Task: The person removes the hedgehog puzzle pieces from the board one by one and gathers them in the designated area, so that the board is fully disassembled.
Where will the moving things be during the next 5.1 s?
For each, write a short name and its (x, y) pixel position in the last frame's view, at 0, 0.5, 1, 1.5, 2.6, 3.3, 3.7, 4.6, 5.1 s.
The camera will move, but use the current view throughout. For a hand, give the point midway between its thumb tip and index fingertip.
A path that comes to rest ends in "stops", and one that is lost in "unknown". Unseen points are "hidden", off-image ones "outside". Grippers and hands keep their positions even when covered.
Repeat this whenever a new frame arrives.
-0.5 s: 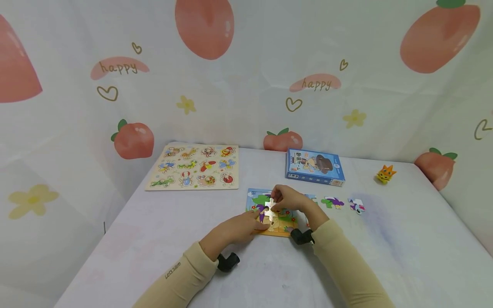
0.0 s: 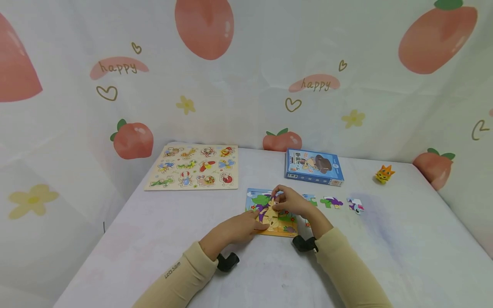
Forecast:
hedgehog torso puzzle piece: (272, 210) (285, 210) (308, 211) (327, 213) (337, 223) stops
right hand: (270, 203) (285, 201) (307, 203) (328, 207) (336, 218) (337, 220) (338, 221) stops

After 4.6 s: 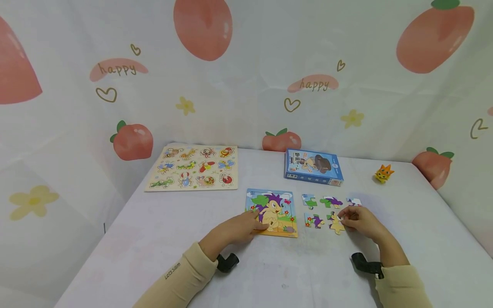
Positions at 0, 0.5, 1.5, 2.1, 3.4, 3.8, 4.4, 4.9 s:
right hand: (339, 222) (339, 223) (334, 222) (334, 221) (282, 210) (283, 210) (284, 209) (284, 205)

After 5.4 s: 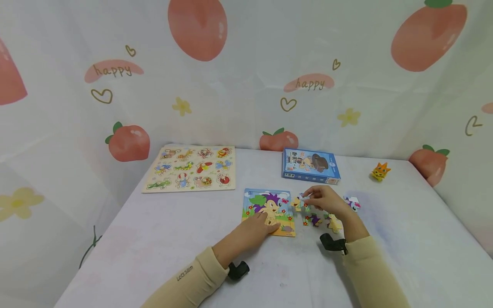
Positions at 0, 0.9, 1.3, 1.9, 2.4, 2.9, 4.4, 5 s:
hedgehog chin and flower puzzle piece: (301, 203) (349, 213) (358, 219) (358, 222) (357, 222) (357, 222) hidden (358, 223)
right hand: (303, 200) (353, 207) (363, 214) (361, 221) (362, 221) (362, 223) (308, 198) (259, 209)

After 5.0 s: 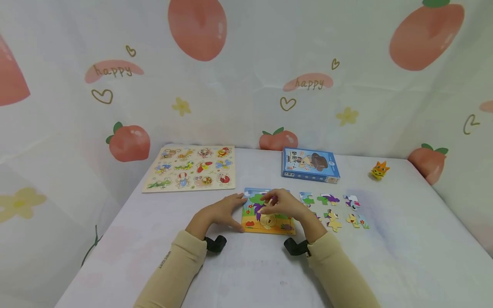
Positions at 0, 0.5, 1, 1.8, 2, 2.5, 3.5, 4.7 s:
corner puzzle piece with red apples: (253, 222) (253, 222) (252, 221) (252, 220) (255, 220) (281, 224) (314, 243) (314, 242)
right hand: (259, 207) (249, 214) (251, 217) (250, 214) (253, 214) (279, 218) (310, 236) (313, 240)

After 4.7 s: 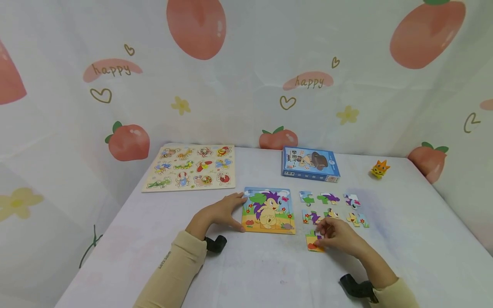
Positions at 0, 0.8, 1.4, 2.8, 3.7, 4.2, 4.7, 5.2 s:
hedgehog belly and feet puzzle piece: (267, 223) (267, 223) (267, 223) (267, 221) (287, 224) (316, 226) (339, 236) (339, 244)
right hand: (314, 239) (315, 243) (286, 216) (272, 221) (291, 218) (321, 222) (342, 233) (344, 240)

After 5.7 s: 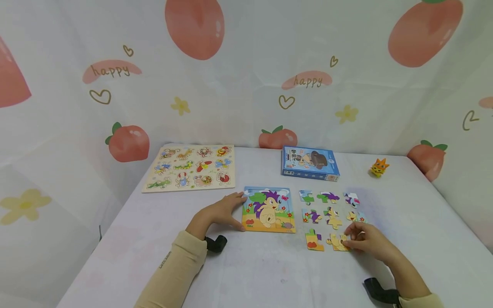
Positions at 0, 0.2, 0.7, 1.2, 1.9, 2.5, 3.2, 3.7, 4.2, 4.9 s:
corner puzzle piece with gray rock: (284, 223) (284, 223) (284, 223) (284, 223) (284, 223) (284, 223) (283, 221) (282, 221) (302, 219) (345, 223)
right hand: (343, 242) (342, 244) (341, 246) (340, 236) (300, 211) (282, 218) (283, 222) (282, 219) (305, 216) (350, 223)

